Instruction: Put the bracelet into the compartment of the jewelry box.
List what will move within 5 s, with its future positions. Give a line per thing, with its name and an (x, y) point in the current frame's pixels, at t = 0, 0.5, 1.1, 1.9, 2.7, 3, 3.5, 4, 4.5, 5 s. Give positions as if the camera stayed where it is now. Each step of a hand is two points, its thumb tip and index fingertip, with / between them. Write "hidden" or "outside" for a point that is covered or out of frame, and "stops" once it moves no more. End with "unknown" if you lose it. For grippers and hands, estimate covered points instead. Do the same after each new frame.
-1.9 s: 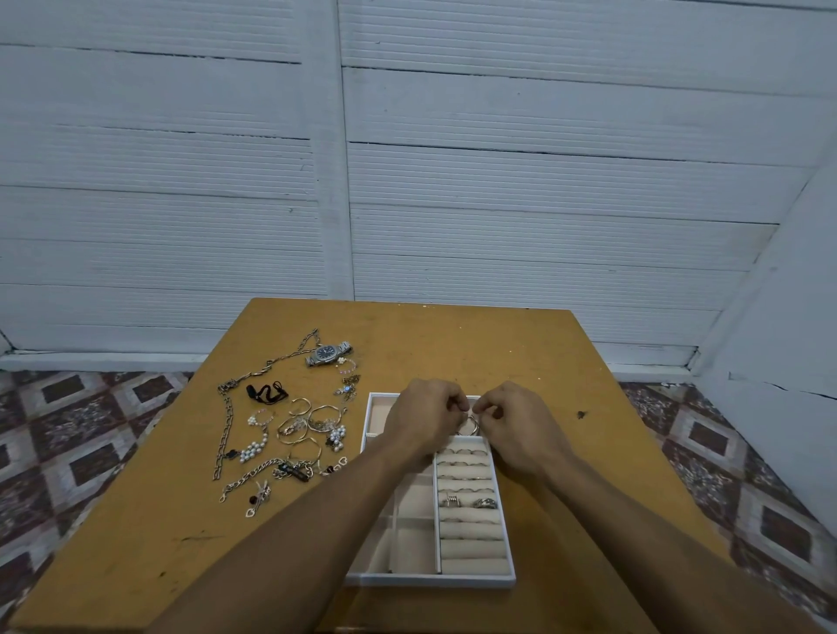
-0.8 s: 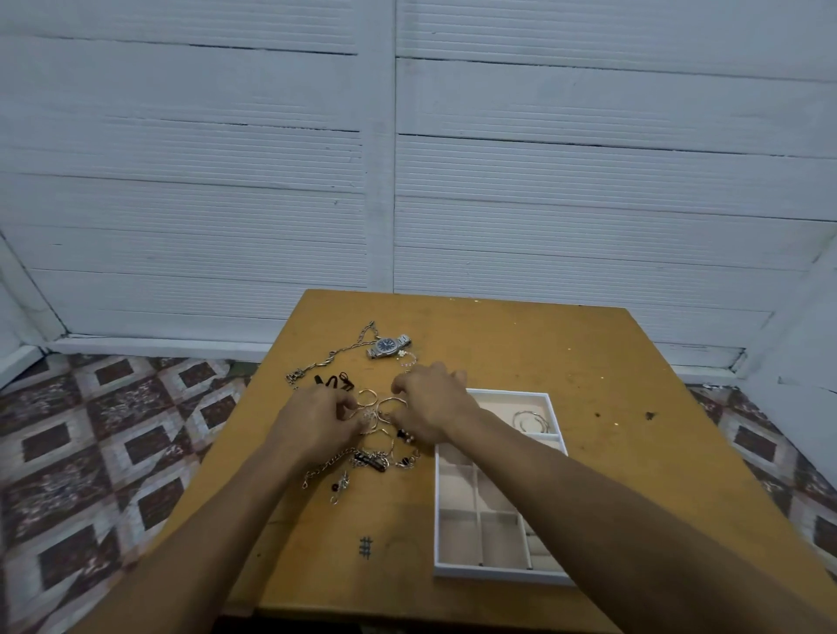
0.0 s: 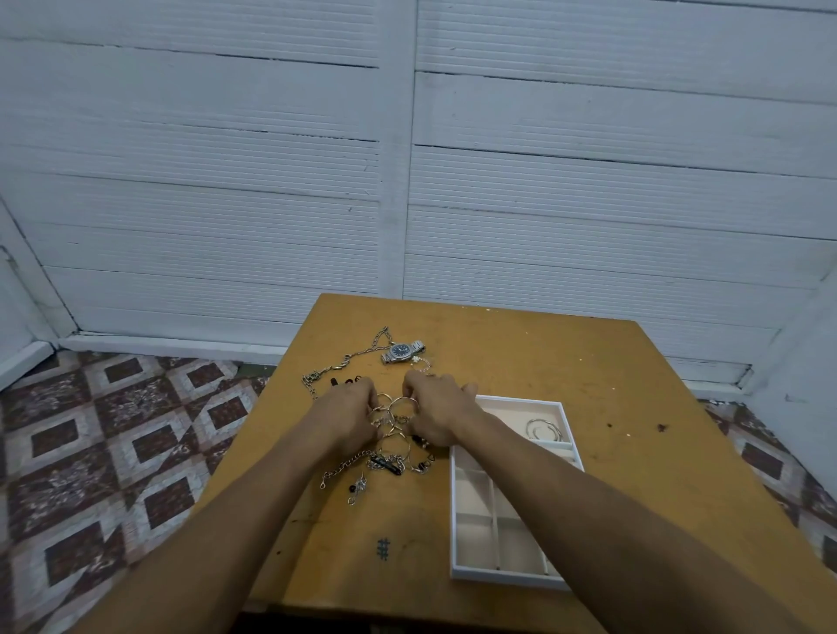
large thin hoop earring: (403, 410) (409, 412) (436, 406) (538, 421) (539, 428) (545, 428) hidden hidden hidden hidden
gold hoop earring: (382, 424) (381, 422) (402, 422) (464, 418) (514, 420) (525, 425) (545, 427) stops
left hand: (383, 430)/(377, 405) (378, 416)/(379, 401) (401, 410)/(405, 394) (462, 402)/(467, 394) (511, 409)/(511, 403) (517, 415)/(521, 415) (536, 420)/(544, 423) (533, 414)/(539, 414) (416, 394)/(427, 394) (378, 395)/(379, 383)
right hand: (406, 420)/(406, 393) (419, 395)/(401, 387) (448, 389)/(438, 387) (550, 405)/(540, 406) (549, 410)/(534, 408) (558, 410)/(545, 406) (584, 422)/(569, 421) (585, 422)/(568, 420) (493, 409)/(477, 399) (399, 421)/(393, 413)

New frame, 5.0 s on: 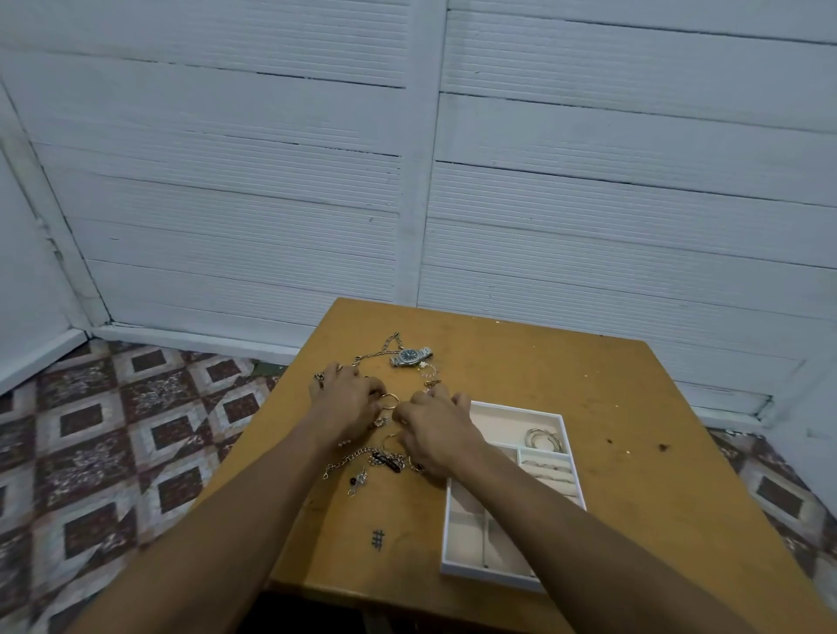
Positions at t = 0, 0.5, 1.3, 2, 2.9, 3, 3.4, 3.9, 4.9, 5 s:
open gold hoop earring: (388, 401) (388, 401) (394, 412) (402, 422) (427, 405) (435, 404) (464, 413) (489, 424) (533, 437) (536, 438)
large gold hoop earring: (395, 444) (395, 444) (410, 445) (423, 446) (465, 426) (470, 425) (531, 419) (542, 438) stops
left hand: (384, 396)/(386, 384) (390, 399)/(391, 391) (397, 405)/(397, 403) (407, 417)/(404, 412) (430, 398)/(424, 397) (437, 400)/(430, 398) (464, 402)/(458, 401) (485, 412)/(482, 413) (521, 417)/(524, 425) (525, 419)/(529, 426)
right hand: (402, 421)/(397, 413) (403, 425)/(396, 419) (398, 434)/(405, 422) (427, 422)/(422, 428) (479, 407)/(466, 414) (491, 407)/(478, 414) (551, 405)/(541, 411) (561, 423)/(547, 429) (571, 425)/(562, 427) (581, 430)/(570, 429)

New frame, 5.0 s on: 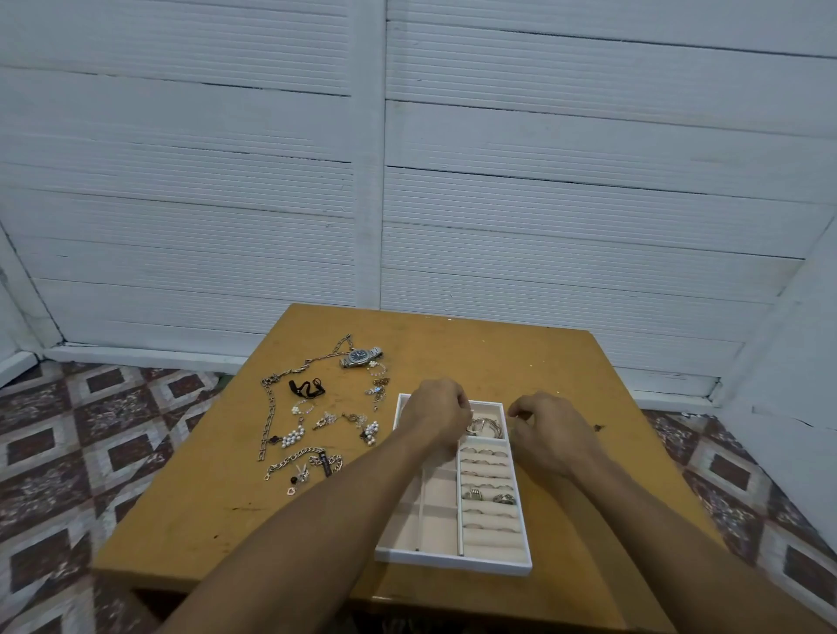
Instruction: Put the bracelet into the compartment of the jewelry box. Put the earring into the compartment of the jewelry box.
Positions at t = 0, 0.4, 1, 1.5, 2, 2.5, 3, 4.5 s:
open gold hoop earring: (475, 426) (493, 426) (481, 427) (481, 427) (481, 427) (481, 427) hidden hidden
small hoop earring with white charm: (302, 409) (302, 409) (302, 409) hidden hidden hidden (312, 403) (360, 417)
small hoop earring with white charm: (377, 369) (377, 369) (377, 369) (377, 369) (377, 369) (377, 369) (371, 366) (400, 380)
left hand: (464, 409)/(468, 415) (481, 413)/(486, 417) (454, 401)/(461, 399) (305, 396)/(303, 400) (313, 402)/(296, 404) (311, 401)/(303, 399) (314, 397)/(308, 396) (358, 407)/(363, 411)
right hand: (515, 415)/(507, 416) (535, 424)/(523, 420) (500, 418)/(491, 413) (414, 412)/(402, 403) (344, 433)/(336, 421) (356, 405)/(348, 396) (369, 366)/(377, 367) (400, 371)/(398, 373)

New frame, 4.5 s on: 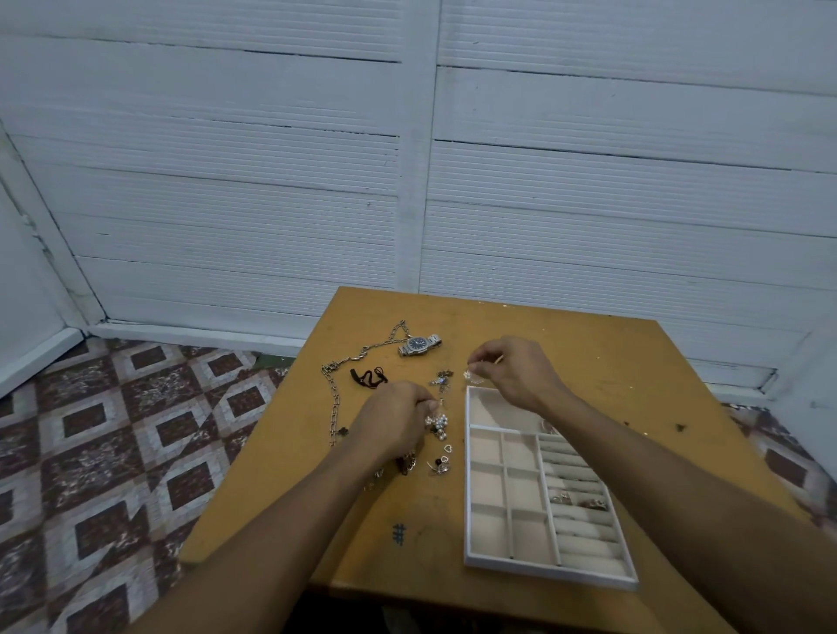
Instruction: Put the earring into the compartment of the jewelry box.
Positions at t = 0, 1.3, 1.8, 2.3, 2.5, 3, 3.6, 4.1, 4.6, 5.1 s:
small hoop earring with white charm: (433, 410) (474, 431) (483, 436) (516, 451) stops
small hoop earring with white charm: (472, 373) (511, 455) (510, 454) (521, 456) stops
silver chain bracelet with black plate: (404, 464) (404, 464) (404, 464) (404, 464) (404, 464) (404, 464) (404, 464) (404, 464) (385, 428) (395, 407)
left hand: (432, 400)/(434, 404) (474, 406)/(476, 414) (481, 411)/(483, 416) (515, 427)/(513, 436) (530, 429)/(522, 429) (538, 442)/(520, 438) (438, 438)/(444, 423) (365, 444)/(375, 424) (376, 415)/(383, 398) (361, 378)/(383, 386)
right hand: (473, 363)/(470, 365) (523, 446)/(513, 450) (524, 442)/(515, 445) (571, 431)/(559, 414) (584, 438)/(573, 412) (578, 448)/(571, 418) (471, 438)/(463, 422) (406, 452)/(417, 451) (410, 421)/(416, 426) (405, 368)/(408, 383)

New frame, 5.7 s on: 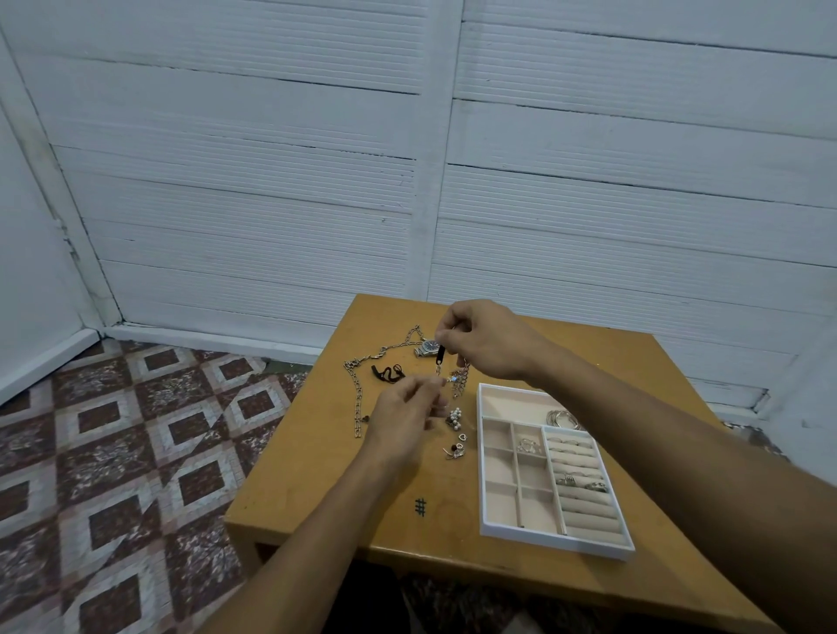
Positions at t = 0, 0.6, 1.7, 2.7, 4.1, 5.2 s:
silver chain bracelet with black plate: (439, 359) (434, 382) (483, 415) (494, 446) (496, 472) (496, 472)
left hand: (434, 378)/(450, 385) (411, 363)/(428, 366) (462, 382)/(481, 390) (488, 390)/(512, 429) (446, 406)/(460, 416) (419, 381)/(433, 392)
right hand: (435, 330)/(436, 340) (464, 392)/(460, 397) (547, 428)/(545, 427) (505, 412)/(500, 410) (498, 448)/(494, 434) (458, 405)/(448, 398)

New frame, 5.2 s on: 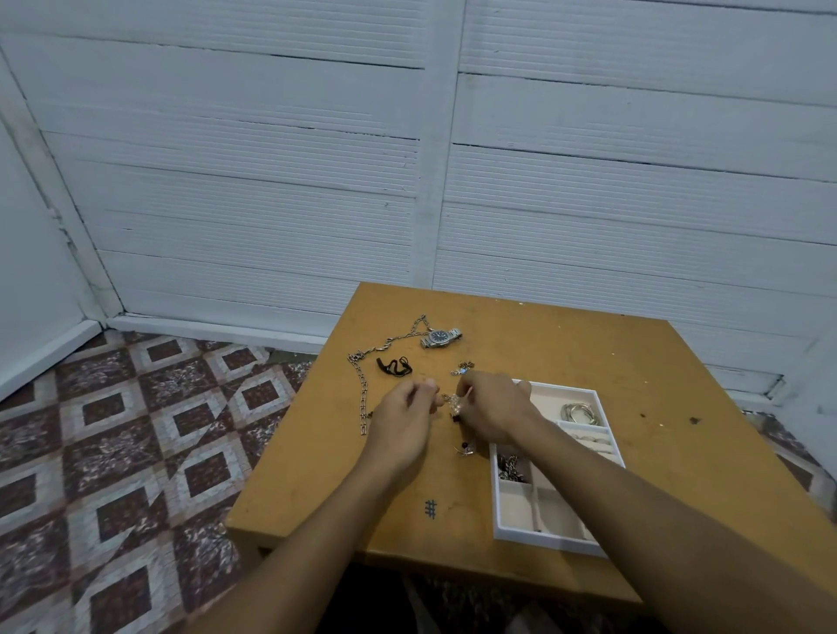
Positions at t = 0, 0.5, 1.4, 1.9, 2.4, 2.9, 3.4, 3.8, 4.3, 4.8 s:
pearl bead bracelet: (458, 409) (463, 396) (477, 375) (493, 388) (529, 415) (545, 448) (547, 460) (549, 477) hidden hidden
left hand: (428, 377)/(442, 388) (430, 348)/(459, 364) (454, 355)/(491, 379) (477, 357)/(509, 385) (519, 418)/(552, 420) (547, 403)/(561, 447) (550, 405)/(564, 437) (548, 411)/(557, 429) (451, 406)/(459, 409) (365, 419)/(378, 419)
right hand: (468, 399)/(457, 393) (465, 371)/(463, 356) (486, 328)/(475, 318) (511, 360)/(498, 349) (544, 398)/(534, 382) (566, 429)/(558, 415) (566, 438)/(559, 425) (567, 445)/(560, 433) (494, 426)/(477, 425) (394, 414)/(381, 399)

